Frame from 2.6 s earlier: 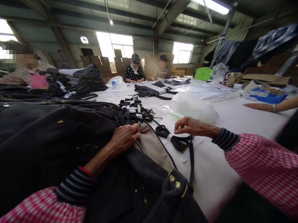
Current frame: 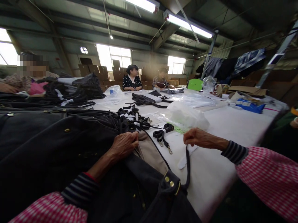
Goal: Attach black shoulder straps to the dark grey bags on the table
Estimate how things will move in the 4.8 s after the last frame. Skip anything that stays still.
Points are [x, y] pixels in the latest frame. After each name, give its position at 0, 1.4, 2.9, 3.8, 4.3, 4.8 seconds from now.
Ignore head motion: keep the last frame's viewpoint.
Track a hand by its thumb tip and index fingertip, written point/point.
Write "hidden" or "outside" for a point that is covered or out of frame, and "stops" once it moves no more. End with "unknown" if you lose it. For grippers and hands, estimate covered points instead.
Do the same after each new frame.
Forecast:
dark grey bag with beige lining: [109, 177] [109, 176] [114, 191] [110, 188] [111, 188] [111, 184]
bundled black shoulder strap: [163, 131] [163, 131] [168, 140] [170, 142] [168, 144] [172, 142]
left hand: [136, 140]/[135, 143] [135, 141]/[134, 143] [136, 141]/[136, 144] [138, 143]/[141, 141] [142, 138]/[142, 136] [142, 145]/[143, 146]
right hand: [186, 144]/[189, 147] [167, 148]/[164, 146] [151, 148]/[151, 149] [146, 147]/[143, 145] [138, 144]/[138, 146] [144, 144]/[145, 145]

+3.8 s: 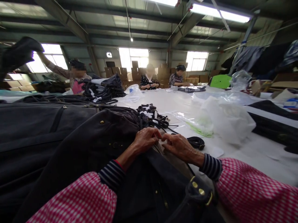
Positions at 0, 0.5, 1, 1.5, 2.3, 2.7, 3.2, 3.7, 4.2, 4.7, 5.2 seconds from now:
dark grey bag with beige lining: [133, 177] [133, 177] [134, 173] [135, 142] [132, 169] [132, 173] [133, 175] [131, 161] [130, 145] [137, 143] [134, 142]
bundled black shoulder strap: [192, 142] [191, 144] [195, 143] [174, 136] [194, 144] [193, 145] [193, 145] [191, 143] [191, 141] stops
left hand: [158, 139]/[160, 138] [162, 134]/[162, 133] [161, 142]/[162, 143] [163, 134]/[159, 139] [164, 133]/[163, 137] [165, 134]/[163, 139] [164, 137]/[162, 141] [163, 135]/[160, 139] [165, 134]/[159, 140] stops
right hand: [165, 144]/[162, 142] [158, 140]/[158, 142] [163, 141]/[165, 141] [178, 134]/[179, 136] [166, 131]/[165, 135] [166, 131]/[166, 136] [164, 135]/[165, 140] [162, 132]/[165, 138] [162, 131]/[164, 137] [163, 130]/[164, 134] [164, 132]/[166, 134]

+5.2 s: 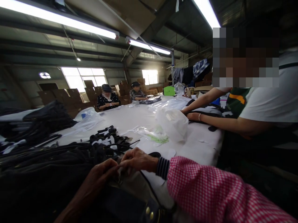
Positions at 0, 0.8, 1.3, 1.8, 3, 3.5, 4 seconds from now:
dark grey bag with beige lining: [74, 201] [83, 192] [85, 184] outside outside outside outside
bundled black shoulder strap: [151, 156] [143, 157] [143, 157] [143, 157] [144, 159] [130, 163] hidden
white paper strip: [170, 154] [197, 160] [199, 139] [195, 146] stops
left hand: [121, 165]/[118, 174] [120, 165]/[117, 173] [121, 165]/[117, 174] [119, 163]/[118, 170] [117, 220]/[126, 208] [103, 179]/[107, 186] [106, 169]/[110, 177]
right hand: [119, 163]/[123, 164] [189, 158]/[190, 156] [191, 133]/[194, 132] [189, 135]/[195, 137] [148, 161]/[143, 157] [137, 167]/[131, 165] [115, 206]/[113, 212]

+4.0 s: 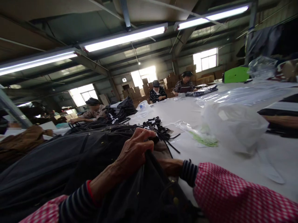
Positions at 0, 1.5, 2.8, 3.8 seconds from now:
dark grey bag with beige lining: [126, 189] [143, 168] [131, 195] [129, 191]
left hand: [148, 147]/[149, 154] [155, 129]/[153, 129] outside/[206, 212] outside
right hand: [152, 175]/[151, 177] [172, 140]/[168, 142] [212, 222]/outside [212, 205]/[216, 216]

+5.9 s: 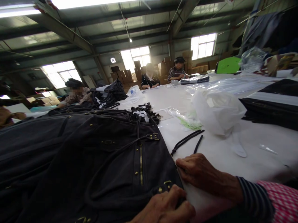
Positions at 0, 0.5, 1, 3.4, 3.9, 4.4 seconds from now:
dark grey bag with beige lining: [116, 170] [122, 164] [125, 162] hidden hidden hidden
dark grey bag with beige lining: hidden hidden hidden [2, 169] outside [78, 189]
right hand: [181, 168]/[184, 173] [175, 152]/[176, 155] [174, 150]/[173, 148] [84, 133]/[91, 134] [92, 130]/[95, 125] [165, 170]/[161, 174]

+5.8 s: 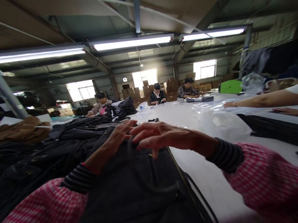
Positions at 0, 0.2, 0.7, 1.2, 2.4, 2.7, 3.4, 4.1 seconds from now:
dark grey bag with beige lining: [135, 180] [135, 180] [137, 164] [139, 157] [137, 174] [132, 180] [132, 175] [129, 180]
left hand: [134, 123]/[139, 124] [133, 115]/[135, 121] [164, 131]/[161, 135] [158, 127]/[157, 133] [196, 163]/[197, 160] [188, 203]/[194, 188] [186, 206]/[185, 214] [179, 192]/[177, 201]
right hand: [148, 139]/[138, 134] [159, 135]/[159, 135] [168, 154]/[165, 146] [166, 135]/[165, 136] [204, 188]/[200, 191] [199, 190]/[193, 186] [194, 184]/[189, 183] [202, 198]/[187, 180]

